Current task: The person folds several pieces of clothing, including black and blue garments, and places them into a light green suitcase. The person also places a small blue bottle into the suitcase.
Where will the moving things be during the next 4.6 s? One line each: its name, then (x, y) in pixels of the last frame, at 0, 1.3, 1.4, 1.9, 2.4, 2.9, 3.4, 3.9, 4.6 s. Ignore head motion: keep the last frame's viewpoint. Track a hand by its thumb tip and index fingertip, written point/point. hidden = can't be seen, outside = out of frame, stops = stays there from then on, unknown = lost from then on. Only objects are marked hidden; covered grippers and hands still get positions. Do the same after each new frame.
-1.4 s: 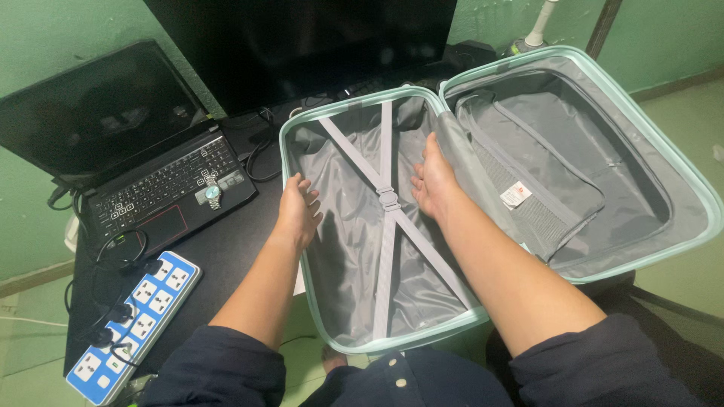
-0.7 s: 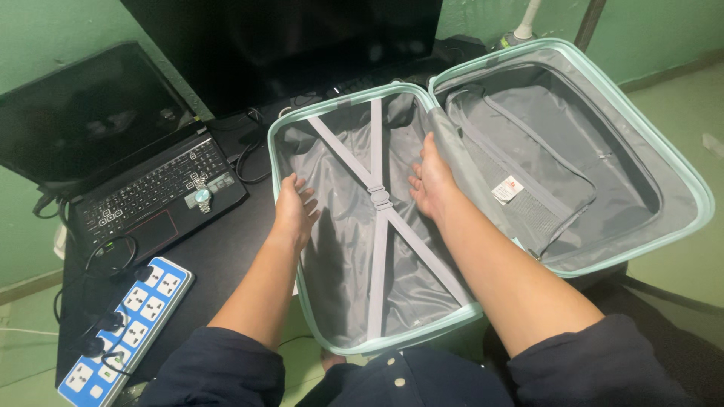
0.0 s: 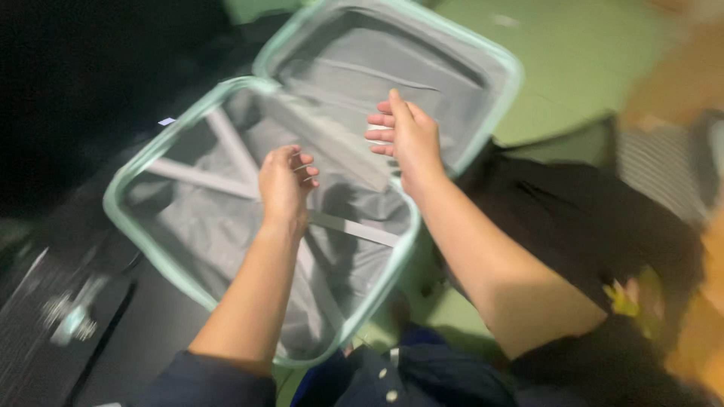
large black garment: (588, 226) (588, 226) (588, 226) (624, 176) outside outside outside outside outside
plain black folded shirt: hidden hidden hidden hidden hidden hidden (650, 119) (650, 119) (681, 146)
left hand: (289, 152)/(296, 150) (573, 135)/(562, 141) (572, 132)/(552, 131) (595, 125)/(595, 123) outside outside outside (656, 133)/(615, 118) (628, 158)/(587, 162)
right hand: (396, 94)/(380, 107) (673, 133)/(655, 139) (648, 127)/(642, 136) (631, 167)/(657, 161) outside outside outside (699, 165)/outside (665, 184)/(658, 211)

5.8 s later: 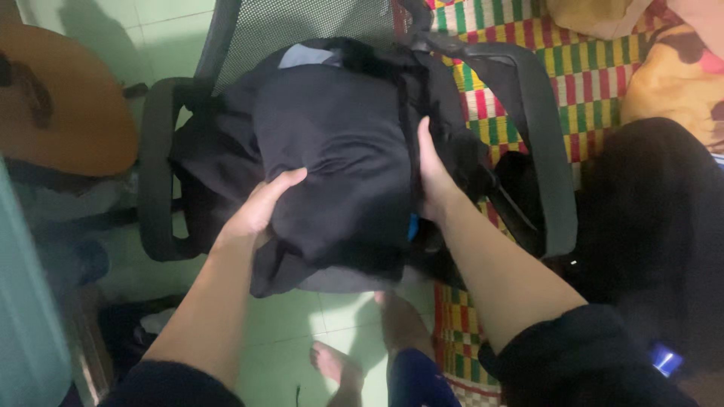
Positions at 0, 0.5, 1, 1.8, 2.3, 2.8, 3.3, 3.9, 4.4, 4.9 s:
stack of folded dark clothes: (337, 175) (302, 246) hidden outside outside outside outside outside stops
plain black folded shirt: (337, 170) (313, 231) outside outside outside outside outside outside outside outside
left hand: (301, 171)/(312, 176) (306, 233)/(304, 199) unknown

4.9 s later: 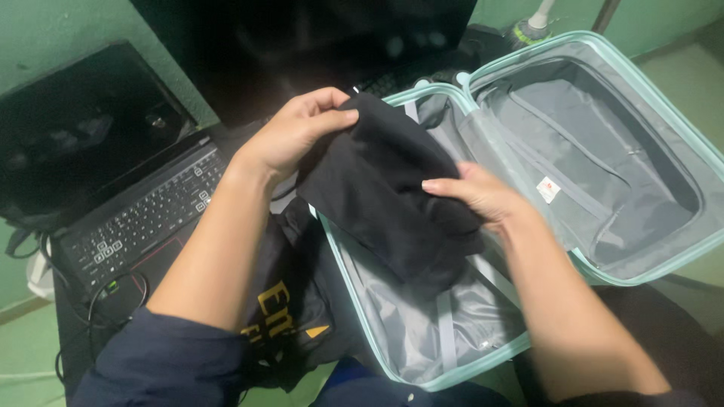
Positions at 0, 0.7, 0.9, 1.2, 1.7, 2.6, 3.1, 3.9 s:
plain black folded shirt: (390, 192) (409, 188) (427, 150) (405, 172) (394, 148) (379, 216) (352, 159) (339, 154)
left hand: (354, 117)/(359, 112) (381, 122)/(381, 128) (377, 100)/(381, 104) (353, 108)/(356, 114) (342, 141)/(336, 126) (366, 202)/(363, 191) (358, 173)/(317, 154) (359, 169)/(344, 144)
right hand: (425, 184)/(416, 173) (458, 184)/(432, 182) (502, 181)/(454, 170) (514, 167)/(444, 154) (427, 158)/(437, 124) (405, 180)/(383, 189) (361, 174)/(364, 166) (363, 180)/(364, 154)

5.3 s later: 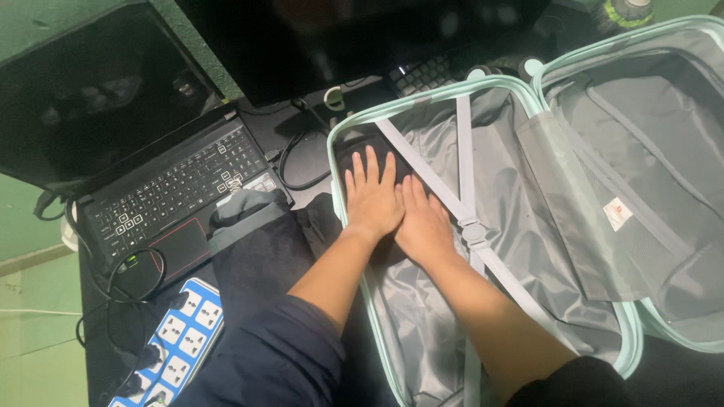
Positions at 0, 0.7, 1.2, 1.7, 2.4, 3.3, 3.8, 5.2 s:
plain black folded shirt: (373, 170) (369, 209) (369, 209) (369, 209) (369, 209) hidden hidden hidden
black jersey with yellow lettering: (260, 254) (260, 254) (283, 292) (274, 289) (278, 264) (385, 194) (394, 199) (388, 209)
left hand: (400, 189)/(389, 155) (330, 186)/(332, 171) (233, 270)/(215, 252) (226, 285)/(187, 269) (227, 258)/(233, 237) (357, 182)/(356, 174) (404, 171)/(376, 148) (407, 176)/(378, 146)
right hand: (403, 211)/(408, 177) (332, 216)/(330, 193) (268, 291)/(286, 245) (266, 288)/(282, 273) (269, 257)/(263, 232) (398, 183)/(388, 169) (398, 175)/(393, 164) (411, 221)/(422, 191)

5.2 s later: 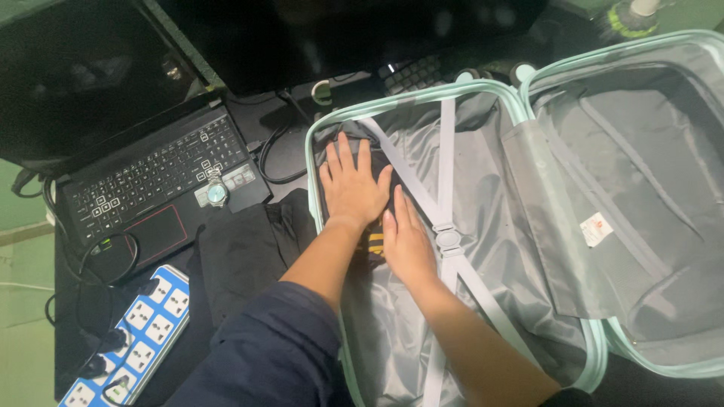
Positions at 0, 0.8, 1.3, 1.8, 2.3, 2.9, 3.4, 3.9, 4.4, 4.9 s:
black jersey with yellow lettering: (368, 203) (285, 348) stops
black shorts with blue drawstring: (243, 254) (243, 254) (250, 285) (253, 286) (246, 276) (310, 235) (320, 269) (360, 210) (369, 193) (415, 220)
left hand: (388, 172)/(361, 139) (254, 227)/(238, 209) (234, 279)/(207, 257) (227, 266)/(238, 257) (196, 266)/(234, 248) (261, 247)/(252, 166) (284, 253)/(289, 199) (297, 219)/(319, 178) (311, 143)/(302, 70) (321, 191)/(344, 162)
right hand: (388, 217)/(402, 188) (283, 260)/(286, 240) (266, 267)/(285, 239) (272, 278)/(293, 282) (280, 239)/(265, 236) (299, 222)/(299, 195) (328, 234)/(340, 146) (388, 163)/(401, 117) (415, 160)/(416, 121) (479, 184)/(474, 156)

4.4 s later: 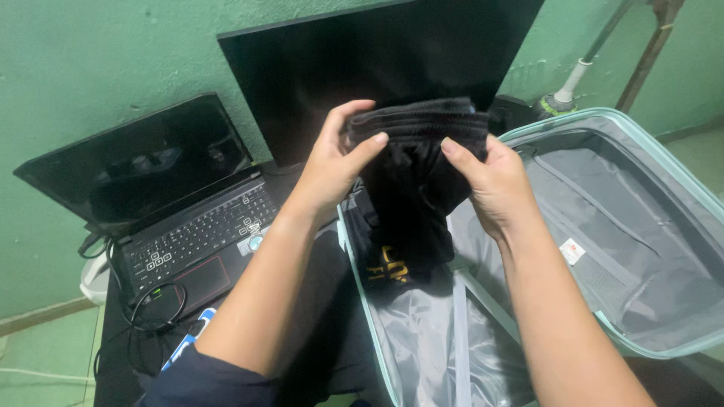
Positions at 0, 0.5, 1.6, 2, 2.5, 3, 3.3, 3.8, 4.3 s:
black shorts with blue drawstring: (416, 175) (446, 196) (431, 189) (439, 193) (432, 186) (440, 185) (437, 192) (446, 176) (448, 194)
left hand: (385, 140)/(374, 104) (378, 186)/(397, 159) (416, 159)/(420, 132) (405, 177)/(409, 142) (393, 153)/(393, 127) (410, 160)/(411, 137) (417, 172)/(416, 138) (414, 164)/(417, 134) (418, 157)/(425, 136)
right hand: (448, 144)/(443, 127) (484, 163)/(478, 148) (479, 155)/(478, 124) (478, 159)/(485, 132) (470, 165)/(477, 161) (464, 170)/(475, 117) (478, 167)/(457, 149) (468, 172)/(481, 144) (479, 160)/(458, 144)

